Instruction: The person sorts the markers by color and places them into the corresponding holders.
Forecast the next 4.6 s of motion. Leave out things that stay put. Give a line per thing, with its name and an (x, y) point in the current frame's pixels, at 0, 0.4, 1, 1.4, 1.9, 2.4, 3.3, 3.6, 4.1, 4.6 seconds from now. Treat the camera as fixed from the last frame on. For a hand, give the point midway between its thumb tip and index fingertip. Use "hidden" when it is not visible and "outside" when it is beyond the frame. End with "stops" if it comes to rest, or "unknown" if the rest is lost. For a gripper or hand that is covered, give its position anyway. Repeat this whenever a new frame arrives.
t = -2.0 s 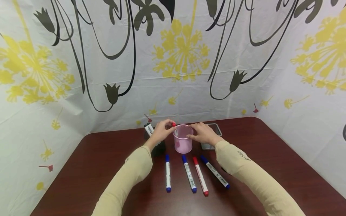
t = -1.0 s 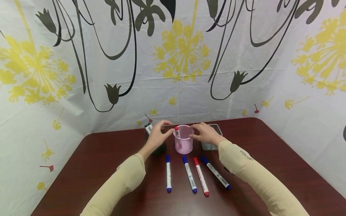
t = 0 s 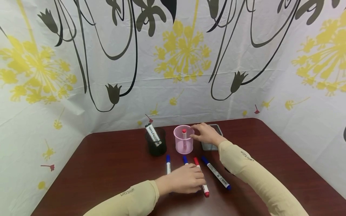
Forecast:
red-capped white marker: (201, 175) (201, 174) (202, 177) (203, 179) (197, 185) (191, 170) (178, 141) (175, 133) (173, 121) (174, 117)
left hand: (205, 185) (210, 193) (212, 195) (211, 191) (207, 185) (198, 167) (182, 133) (179, 124) (177, 111) (178, 106)

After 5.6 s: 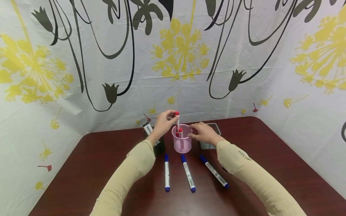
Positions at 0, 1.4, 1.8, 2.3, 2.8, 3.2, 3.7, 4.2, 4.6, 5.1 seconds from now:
red-capped white marker: (177, 124) (177, 136) stops
blue-capped white marker: (167, 173) (167, 173) (167, 173) (167, 173) (167, 173) (166, 174) (167, 173) (166, 175) (169, 178) (180, 179)
left hand: (182, 115) (181, 127) (174, 128) (171, 155) (172, 181) (174, 186) (173, 184) (173, 186) (177, 184) (187, 179)
right hand: (191, 132) (191, 132) (197, 123) (216, 123) (219, 130) stops

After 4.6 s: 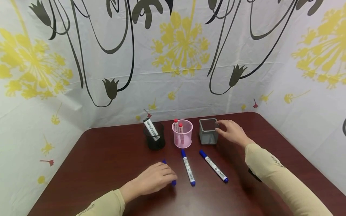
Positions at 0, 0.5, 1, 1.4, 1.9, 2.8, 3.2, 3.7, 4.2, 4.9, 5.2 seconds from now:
blue-capped white marker: (169, 172) (179, 172) (191, 171) (201, 168) (205, 156) (204, 130) (205, 119) (205, 113) (207, 112) (207, 114) (208, 117)
left hand: (177, 179) (187, 174) (198, 167) (208, 163) (211, 149) (210, 120) (211, 110) (211, 102) (213, 102) (214, 105) (214, 108)

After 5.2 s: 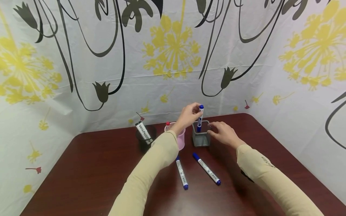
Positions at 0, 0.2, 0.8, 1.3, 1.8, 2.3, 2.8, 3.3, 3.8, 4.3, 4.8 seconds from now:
blue-capped white marker: (200, 119) (200, 122) (199, 130) (199, 134) stops
blue-capped white marker: (181, 172) (181, 172) (181, 172) (181, 172) (181, 172) (181, 172) (181, 172) (180, 169) (180, 169) (188, 182) (192, 173)
left hand: (206, 110) (206, 113) (205, 122) (206, 122) (209, 121) (206, 151) (190, 181) (187, 184) (187, 182) (193, 182) (198, 175)

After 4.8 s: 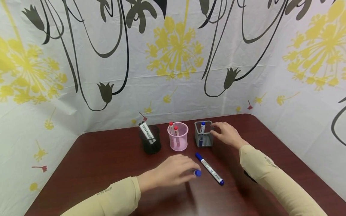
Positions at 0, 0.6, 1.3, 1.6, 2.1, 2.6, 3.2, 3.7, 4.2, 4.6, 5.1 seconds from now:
blue-capped white marker: (195, 172) (197, 160) (196, 135) (195, 127) (195, 116) (196, 111) (198, 108) (201, 110) (202, 117) (201, 123) (199, 131)
left hand: (201, 174) (204, 155) (202, 128) (202, 119) (201, 107) (201, 101) (203, 99) (207, 102) (208, 109) (206, 116) (205, 119)

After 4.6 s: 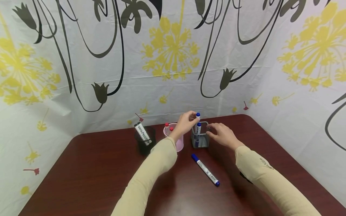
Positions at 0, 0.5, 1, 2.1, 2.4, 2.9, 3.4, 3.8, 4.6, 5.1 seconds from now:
blue-capped white marker: (197, 124) (195, 131) stops
blue-capped white marker: (205, 170) (205, 170) (205, 170) (205, 170) (205, 170) (205, 170) (205, 170) (204, 173) (205, 178) (203, 172)
left hand: (202, 117) (201, 120) (202, 116) (220, 182) (219, 183) (218, 182) (216, 183) (217, 185) (212, 179) (211, 171)

